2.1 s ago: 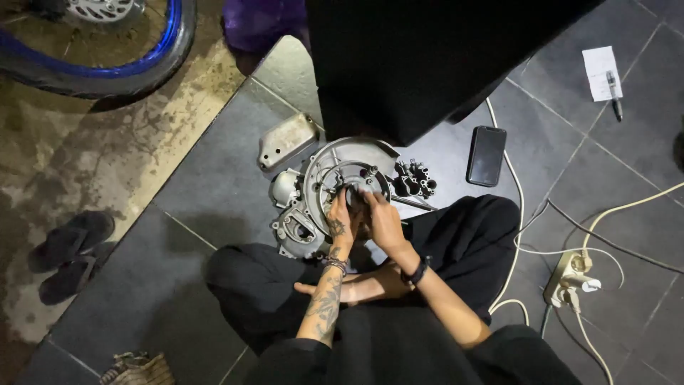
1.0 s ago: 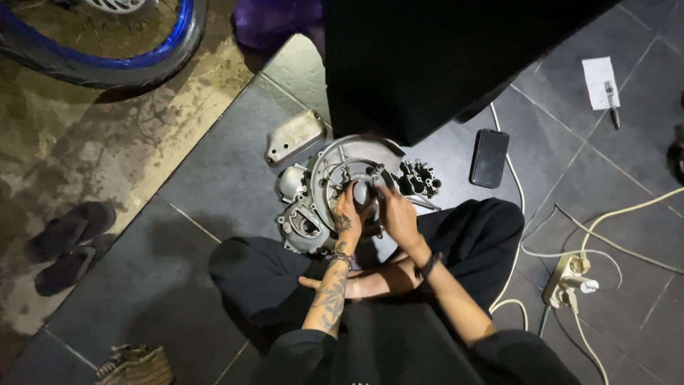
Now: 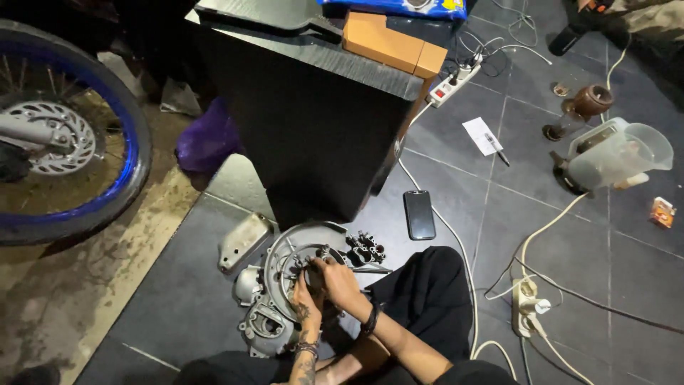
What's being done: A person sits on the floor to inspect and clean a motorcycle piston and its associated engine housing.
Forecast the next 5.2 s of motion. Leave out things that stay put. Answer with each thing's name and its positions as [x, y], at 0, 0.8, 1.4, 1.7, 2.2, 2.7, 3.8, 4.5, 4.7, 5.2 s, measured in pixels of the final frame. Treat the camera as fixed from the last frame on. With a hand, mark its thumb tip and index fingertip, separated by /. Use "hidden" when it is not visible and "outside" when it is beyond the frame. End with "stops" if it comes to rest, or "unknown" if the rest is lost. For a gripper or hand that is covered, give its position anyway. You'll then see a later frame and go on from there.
silver metal piston: [314, 278] [313, 278] [317, 281] [316, 282] [316, 282] [312, 286] [305, 290] [298, 285] [286, 281] [291, 284]
small dark cleaning brush: [323, 258] [322, 257] [319, 286] [320, 265] [321, 263] [314, 276] [311, 281] [308, 263] [310, 281] [303, 266]
left hand: [322, 291]/[303, 269] [310, 295]/[302, 270] [324, 291]/[304, 275] [329, 291]/[305, 273] [328, 295]/[305, 273] [324, 296]/[304, 276] [305, 289]/[298, 277] [310, 288]/[289, 275] [299, 280]/[275, 270] [297, 276]/[283, 270]
right hand: [328, 281]/[315, 256] [333, 286]/[323, 264] [331, 304]/[319, 285] [329, 293]/[319, 267] [329, 292]/[317, 268] [322, 297]/[309, 272] [327, 295]/[317, 278] [322, 276]/[308, 268] [323, 295]/[307, 284] [317, 281]/[301, 270]

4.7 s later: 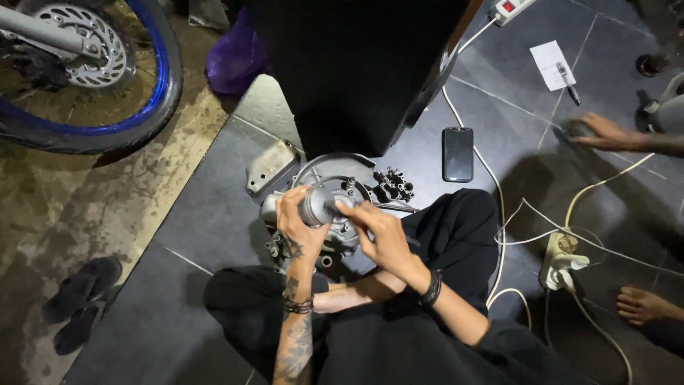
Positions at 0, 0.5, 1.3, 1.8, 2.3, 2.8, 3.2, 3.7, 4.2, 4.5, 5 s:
silver metal piston: [318, 206] [323, 210] [313, 216] [311, 219] [325, 224] [321, 226] [333, 235] [334, 254] [335, 263] [337, 257] [333, 253]
small dark cleaning brush: [343, 210] [338, 193] [334, 239] [352, 208] [346, 216] [364, 221] [361, 228] [369, 239] [372, 235] [375, 254] [372, 235]
left hand: [332, 207]/[309, 194] [330, 203]/[316, 195] [315, 219]/[310, 201] [328, 228]/[298, 201] [338, 228]/[319, 204] [338, 233]/[313, 204] [343, 228]/[322, 205] [337, 257]/[344, 225] [328, 276]/[347, 236] [342, 269]/[349, 228] [338, 262]/[339, 222]
right hand: [355, 225]/[340, 212] [350, 211]/[335, 197] [345, 242]/[325, 235] [355, 214]/[343, 199] [349, 217]/[351, 217] [370, 219]/[365, 218] [362, 233]/[364, 222] [369, 242]/[369, 229] [372, 237]/[371, 226] [376, 255]/[371, 242] [374, 239]/[370, 234]

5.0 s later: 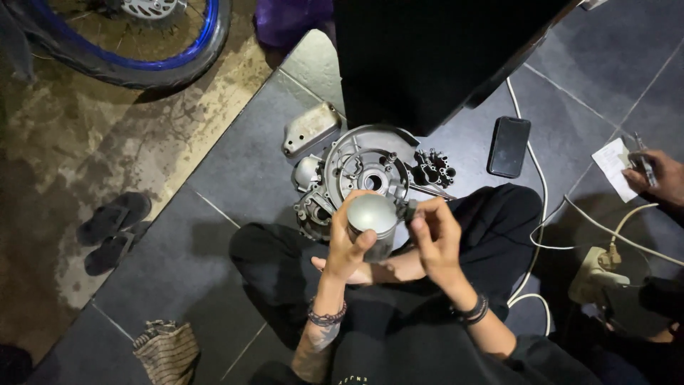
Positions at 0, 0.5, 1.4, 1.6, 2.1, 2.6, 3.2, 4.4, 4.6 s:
silver metal piston: [372, 225] [366, 229] [359, 217] [364, 224] [354, 213] [358, 211] [359, 221] [359, 226] [362, 227]
small dark cleaning brush: [411, 213] [402, 226] [385, 240] [398, 217] [382, 232] [387, 220] [396, 219] [397, 220] [386, 248]
left hand: [378, 234]/[380, 194] [358, 228]/[377, 201] [364, 222]/[367, 194] [364, 229]/[372, 198] [356, 216]/[349, 185] [356, 218]/[353, 184] [366, 230]/[370, 198] [355, 236]/[367, 201] [361, 244]/[372, 203]
right hand: [415, 217]/[409, 212] [404, 230]/[402, 222] [386, 243]/[386, 237] [406, 221]/[403, 216] [394, 229]/[391, 221] [392, 224]/[393, 217] [401, 218]/[396, 215] [402, 227]/[397, 216] [390, 254]/[391, 242]

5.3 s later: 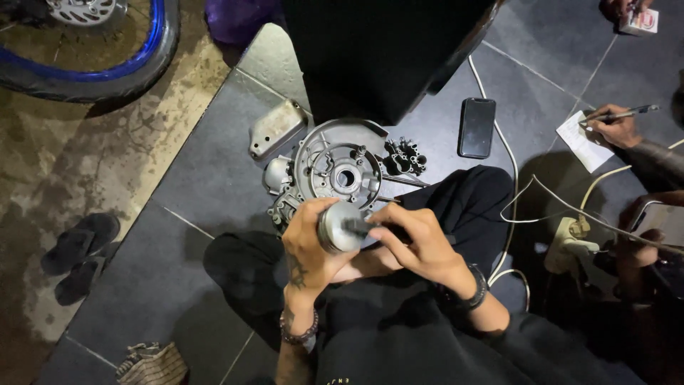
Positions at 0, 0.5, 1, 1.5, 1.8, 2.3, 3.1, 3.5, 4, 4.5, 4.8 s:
silver metal piston: [342, 227] [345, 229] [335, 226] [338, 231] [345, 234] [335, 228] [353, 230] [358, 232] [346, 229] [340, 228] [355, 231]
small dark cleaning brush: [367, 228] [370, 223] [364, 229] [369, 220] [369, 217] [373, 235] [375, 227] [377, 215] [375, 222] [369, 242] [380, 217]
left hand: [358, 236]/[337, 204] [361, 225]/[341, 204] [352, 221]/[332, 201] [355, 227]/[338, 208] [364, 229]/[343, 208] [358, 233]/[335, 205] [375, 229]/[355, 203] [374, 225]/[358, 204] [353, 223]/[344, 203] [352, 220]/[339, 203] [366, 226]/[351, 205]
right hand: [372, 231]/[371, 225] [375, 225]/[372, 218] [370, 230]/[365, 223] [371, 224]/[366, 217] [370, 218]/[364, 208] [376, 235]/[370, 229] [378, 228]/[369, 220] [379, 217]/[371, 208] [379, 224]/[372, 215] [372, 244]/[368, 238] [382, 223]/[379, 213]

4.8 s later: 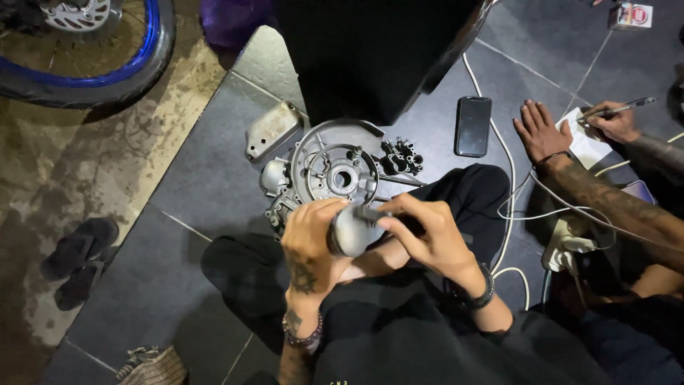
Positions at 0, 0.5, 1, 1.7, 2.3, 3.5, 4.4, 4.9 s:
small dark cleaning brush: [377, 216] [375, 239] [374, 225] [373, 235] [376, 227] [375, 240] [375, 238] [379, 216]
left hand: [363, 225]/[348, 205] [357, 222]/[343, 201] [371, 224]/[344, 202] [362, 219]/[346, 200] [362, 219]/[348, 201] [353, 219]/[343, 203] stops
right hand: [379, 222]/[376, 212] [377, 242]/[373, 236] [378, 229]/[373, 220] [375, 240]/[370, 231] [381, 232]/[374, 224] [378, 242]/[371, 235] [379, 243]/[374, 234] [385, 219]/[377, 210]

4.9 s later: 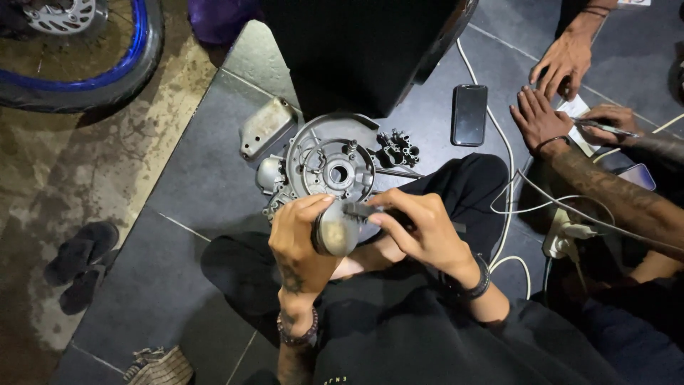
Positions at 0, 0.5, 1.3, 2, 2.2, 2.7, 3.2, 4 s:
small dark cleaning brush: [369, 212] [362, 236] [364, 223] [362, 231] [365, 219] [362, 229] [363, 224] [365, 231]
right hand: [374, 215]/[367, 206] [366, 239]/[362, 232] [369, 227]/[364, 218] [366, 236]/[359, 227] [372, 222]/[365, 214] [369, 232]/[364, 224] [367, 227]/[362, 218] [372, 237]/[367, 228]

